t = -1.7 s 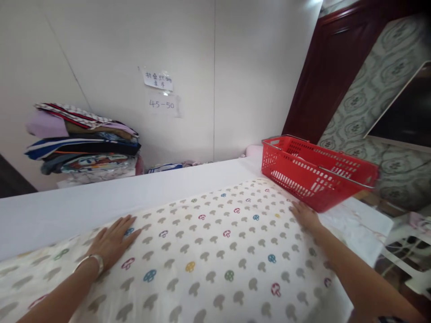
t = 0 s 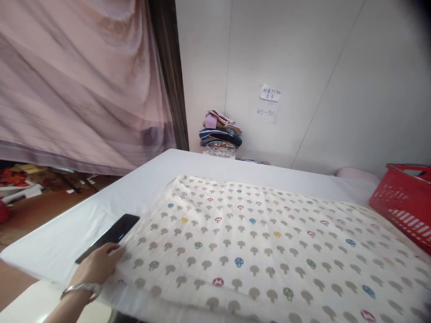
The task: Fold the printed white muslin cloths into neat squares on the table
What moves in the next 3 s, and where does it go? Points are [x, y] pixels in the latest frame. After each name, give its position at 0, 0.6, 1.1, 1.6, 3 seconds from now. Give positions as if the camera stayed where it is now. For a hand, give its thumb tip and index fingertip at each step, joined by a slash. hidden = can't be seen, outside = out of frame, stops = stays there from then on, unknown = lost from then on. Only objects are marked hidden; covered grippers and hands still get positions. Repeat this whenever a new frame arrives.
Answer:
white mushroom-print muslin cloth: [277, 235] [275, 228] [273, 230] [274, 230] [263, 222]
left hand: [119, 244]/[120, 250] [223, 185]/[224, 186] [231, 181]/[232, 182] [236, 185]/[236, 181] [173, 213]/[167, 206]

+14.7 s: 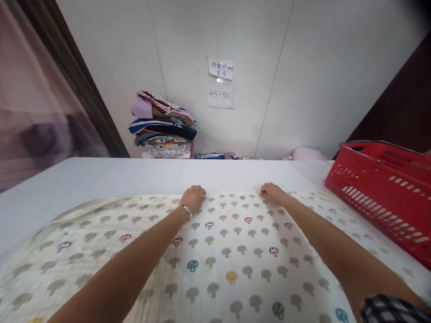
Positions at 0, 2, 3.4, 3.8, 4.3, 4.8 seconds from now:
right hand: [264, 194]/[263, 196] [327, 199]/[324, 200] [318, 192]/[316, 195] [316, 193]/[316, 196] [328, 180]/[326, 182] [328, 178]/[325, 178]

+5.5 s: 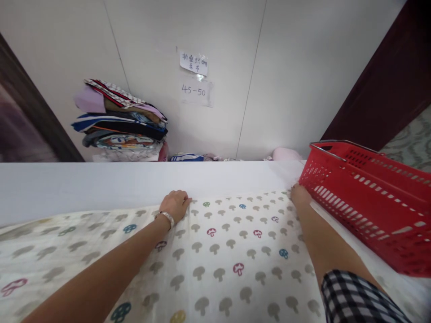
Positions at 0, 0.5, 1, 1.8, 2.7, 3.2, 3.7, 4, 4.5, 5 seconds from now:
white mushroom-print muslin cloth: [183, 280] [185, 280] [185, 280] [186, 280] [190, 277] [184, 295] [192, 284] [192, 281] [188, 290] [180, 290]
left hand: [190, 198]/[187, 202] [203, 197]/[200, 199] stops
right hand: [293, 187]/[293, 189] [294, 190]/[293, 190] [273, 192]/[267, 189] [268, 188]/[264, 187] [293, 201]/[294, 196] unknown

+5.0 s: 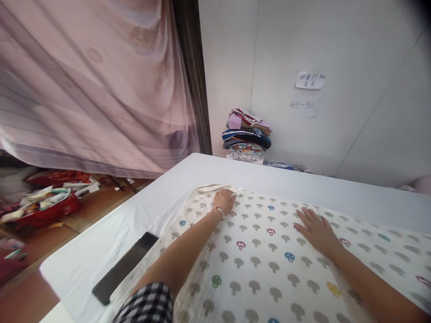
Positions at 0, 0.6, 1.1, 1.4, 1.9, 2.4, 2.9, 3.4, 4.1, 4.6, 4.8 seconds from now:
white mushroom-print muslin cloth: [318, 267] [318, 267] [316, 267] [317, 268] [320, 269] [320, 270] [317, 265] [315, 262] [327, 281] [338, 301] [337, 295]
left hand: [236, 196]/[234, 196] [209, 183]/[210, 181] [211, 187]/[215, 186] [208, 186]/[208, 186] [208, 180]/[208, 179] [208, 177]/[207, 177] [213, 185]/[213, 179] [214, 192]/[209, 185] [209, 246]/[207, 226] [181, 243]/[183, 235] [175, 226]/[179, 223]

